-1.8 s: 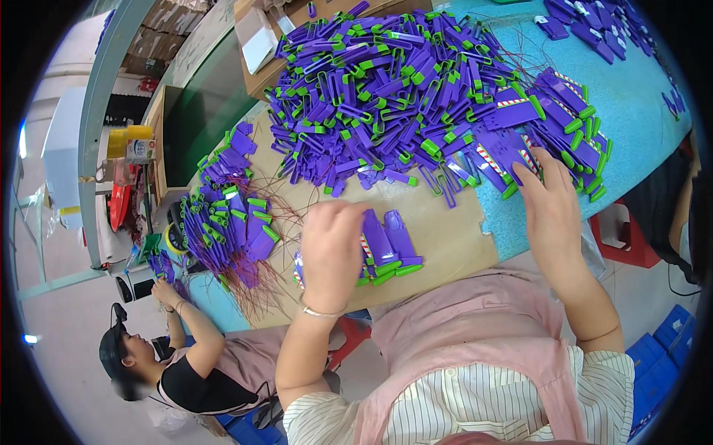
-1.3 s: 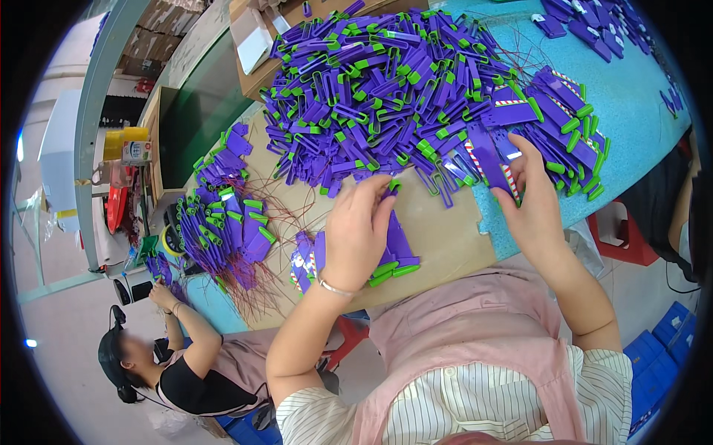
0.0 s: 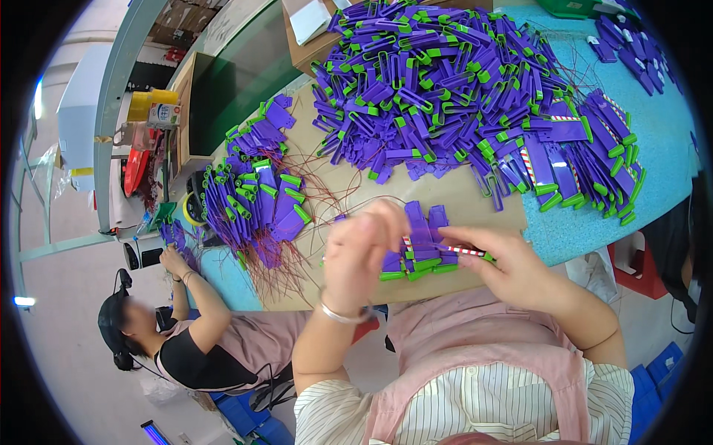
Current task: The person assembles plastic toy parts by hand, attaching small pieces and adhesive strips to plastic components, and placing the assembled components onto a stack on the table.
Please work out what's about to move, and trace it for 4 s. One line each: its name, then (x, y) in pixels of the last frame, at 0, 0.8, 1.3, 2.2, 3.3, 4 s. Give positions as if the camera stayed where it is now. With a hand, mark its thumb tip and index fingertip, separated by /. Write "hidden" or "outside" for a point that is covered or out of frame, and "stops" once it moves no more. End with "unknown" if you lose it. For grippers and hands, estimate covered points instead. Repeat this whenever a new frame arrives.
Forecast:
purple toy wing with green tip: (462, 251) (469, 237) (475, 246) (481, 226) stops
purple toy wing with green tip: (537, 165) (537, 165) (537, 165) (538, 160) (477, 237) (475, 253)
left hand: (390, 236)/(406, 249) (424, 225)/(415, 217) (447, 242)/(437, 235) (408, 167)/(409, 157) (445, 229)/(444, 191) (387, 202)/(396, 221)
right hand: (459, 265)/(446, 223) (458, 249)/(451, 245) (458, 255)/(460, 250) (537, 173)/(542, 153) (478, 228)/(466, 247) (468, 262)/(454, 232)

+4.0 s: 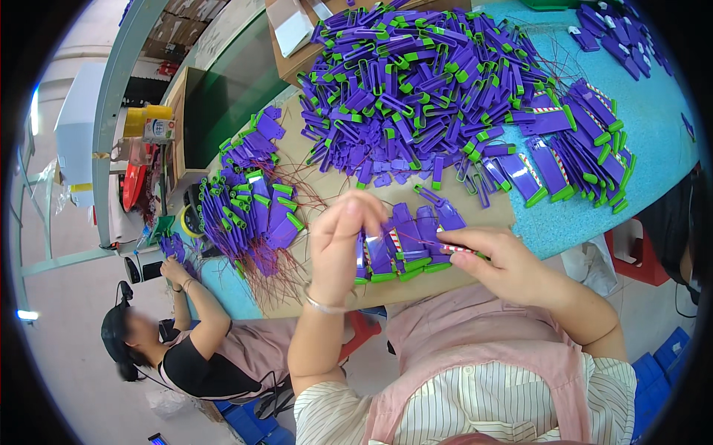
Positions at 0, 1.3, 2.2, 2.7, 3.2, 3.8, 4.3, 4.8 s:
purple toy wing with green tip: (460, 250) (480, 248) (441, 245) stops
purple toy wing with green tip: (521, 177) (521, 177) (496, 203) (467, 233) (464, 248) (463, 245) (460, 247) (466, 237)
narrow purple clip with green end: hidden hidden (421, 220) (437, 220) (439, 238) hidden hidden hidden
left hand: (371, 206)/(382, 223) (454, 243)/(453, 237) (437, 223)/(430, 205) (438, 237)/(427, 199) (438, 249)/(433, 240) (361, 188)/(386, 221) (398, 175)/(391, 166) (453, 229)/(443, 221)
right hand: (457, 260)/(442, 231) (463, 257)/(468, 256) (501, 207)/(483, 202) (469, 225)/(459, 240) (452, 262)/(439, 212) (456, 255)/(440, 214) (451, 264)/(451, 259) (455, 245)/(452, 239)

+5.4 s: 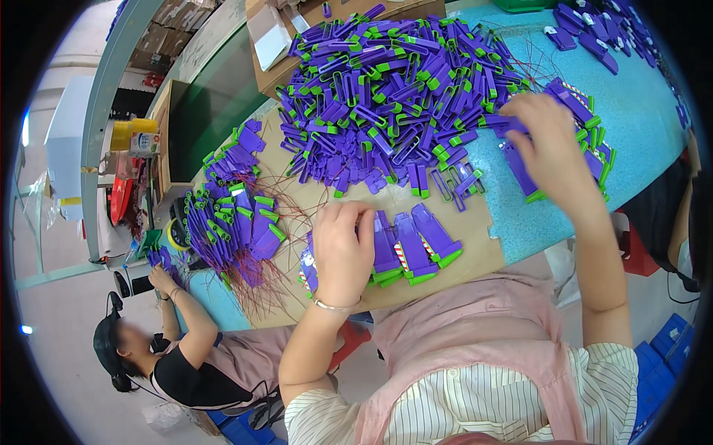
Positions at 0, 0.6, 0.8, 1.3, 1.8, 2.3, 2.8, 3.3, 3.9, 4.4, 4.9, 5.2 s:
purple toy wing with green tip: (513, 120) (527, 98) (515, 126) (442, 235) (450, 250) (432, 245) (445, 246) (442, 251) (392, 248) hidden hidden hidden
purple toy wing with green tip: (521, 170) (521, 170) (521, 170) (521, 170) (521, 170) (521, 170) (521, 170) (521, 170) (521, 170) (521, 168) (479, 204) (449, 238)
narrow purple clip with green end: (423, 180) (428, 182) (424, 187) (394, 212) (421, 251) hidden hidden hidden hidden hidden hidden hidden
narrow purple clip with green end: hidden hidden hidden (429, 188) (429, 188) (429, 188) (429, 188) (429, 188) (429, 188) (429, 188) (433, 224) (410, 215)
left hand: (366, 211)/(365, 208) (419, 185)/(409, 181) (409, 183)/(400, 177) (407, 224)/(396, 195) (428, 259)/(423, 248) (355, 194)/(374, 224) (375, 192)/(370, 184) (427, 247)/(423, 228) (350, 219)/(359, 217) (415, 207)/(408, 191) (435, 232)/(437, 218) (419, 226)/(408, 196)
right hand: (515, 134)/(508, 111) (541, 106)/(540, 93) (516, 139)/(505, 129) (447, 235)/(442, 248) (441, 264)/(428, 238) (441, 253)/(426, 218) (433, 259)/(433, 255) (436, 261)/(437, 253) (461, 274)/(458, 251) (519, 191)/(519, 166) (485, 211)/(473, 217) (455, 235)/(446, 252)

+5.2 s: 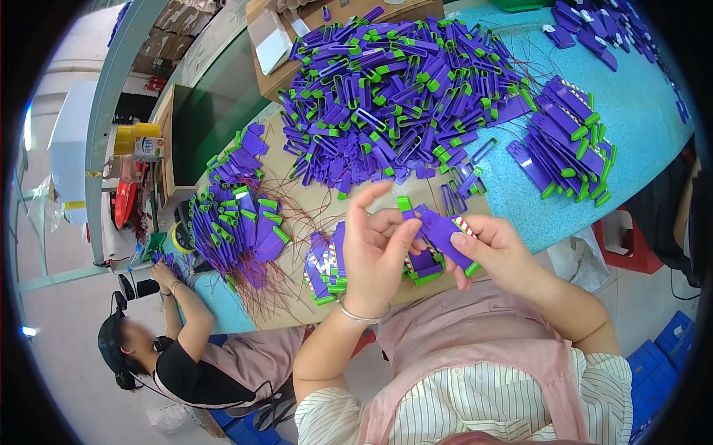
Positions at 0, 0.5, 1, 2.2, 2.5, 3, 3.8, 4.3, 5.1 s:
purple toy wing with green tip: (448, 238) (447, 242) (465, 250) (463, 252) (465, 255) (361, 253) hidden hidden hidden
purple toy wing with green tip: hidden (570, 101) (570, 101) (570, 101) (570, 101) (570, 101) (556, 121) (471, 229) (443, 266)
narrow purple clip with green end: (409, 216) (414, 235) (439, 252) hidden hidden hidden hidden hidden hidden
narrow purple clip with green end: hidden hidden hidden hidden hidden hidden (431, 164) (443, 215) hidden
left hand: (419, 227)/(407, 198) (437, 258)/(404, 196) (444, 265)/(436, 249) (448, 254)/(452, 225) (446, 246)/(442, 231) (350, 222)/(351, 220) (433, 191)/(425, 153) (440, 237)/(436, 193) (453, 262)/(446, 256)
right hand: (455, 235)/(447, 252) (453, 242)/(447, 259) (449, 265)/(437, 223) (456, 259)/(453, 255) (453, 262)/(459, 260) (550, 156)/(549, 150) (550, 128)/(549, 120) (470, 227)/(463, 243) (439, 274)/(417, 213)

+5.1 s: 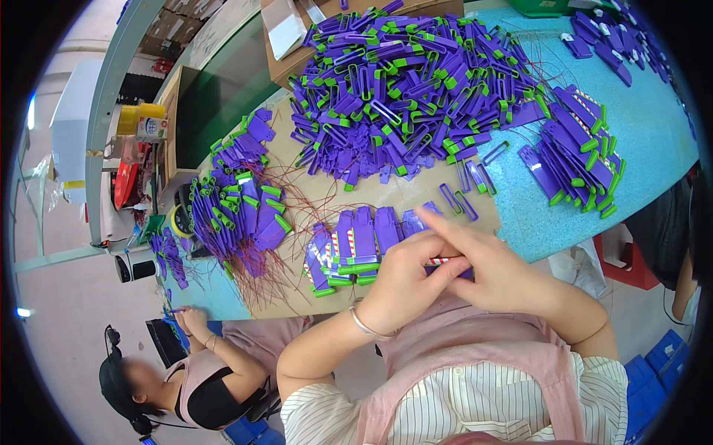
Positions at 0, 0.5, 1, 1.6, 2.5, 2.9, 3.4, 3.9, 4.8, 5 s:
purple toy wing with green tip: (450, 266) (458, 258) (468, 244) (470, 248) hidden hidden hidden hidden hidden hidden
purple toy wing with green tip: (578, 110) (578, 110) (578, 110) (578, 110) (578, 101) (517, 196) (472, 224) (446, 250) (463, 284) (468, 269)
narrow purple clip with green end: (450, 199) (450, 199) (450, 199) (450, 199) (450, 199) (429, 176) (436, 196) (418, 246) hidden hidden
left hand: (459, 262)/(452, 255) (385, 179)/(381, 175) (448, 248)/(439, 238) (449, 244)/(443, 236) (428, 206)/(438, 191) (423, 189)/(422, 167) (436, 219)/(423, 175) (419, 252)/(408, 250) (425, 172)/(427, 168) (430, 162)/(427, 155)
right hand: (445, 273)/(428, 210) (454, 267)/(451, 246) (455, 257)/(449, 255) (454, 256)/(465, 253) (576, 108)/(578, 85) (523, 197)/(511, 210) (481, 221)/(464, 233) (443, 251)/(439, 220) (454, 292)/(456, 282) (461, 272)/(454, 274)

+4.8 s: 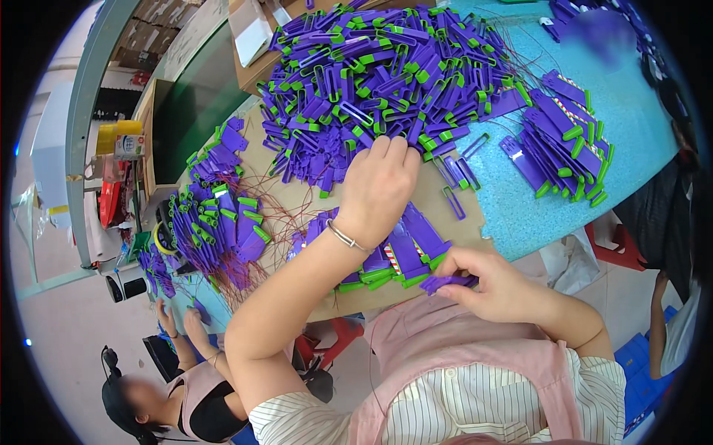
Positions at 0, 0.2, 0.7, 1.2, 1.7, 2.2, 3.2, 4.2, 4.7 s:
purple toy wing with green tip: (450, 284) (454, 268) (465, 250) (455, 252) (434, 235) hidden hidden hidden hidden
purple toy wing with green tip: (566, 89) (566, 89) (566, 89) (566, 89) (556, 97) (454, 231) (437, 246) (459, 260) (464, 252)
narrow purple clip with green end: hidden hidden (379, 188) (379, 188) (380, 191) (405, 197) hidden hidden hidden
left hand: (403, 171)/(405, 166) (407, 160)/(403, 153) (441, 244)/(437, 235) (437, 226)/(436, 222) (366, 189)/(372, 177) (405, 204)/(395, 182) (377, 198)/(379, 212) (391, 191)/(382, 188) (444, 242)/(433, 235)
right hand: (441, 293)/(442, 283) (446, 273)/(440, 275) (452, 259)/(454, 256) (467, 246)/(470, 236) (558, 112)/(555, 75) (460, 225)/(446, 239) (454, 262)/(436, 236) (448, 269)/(440, 267) (446, 260)/(443, 253)

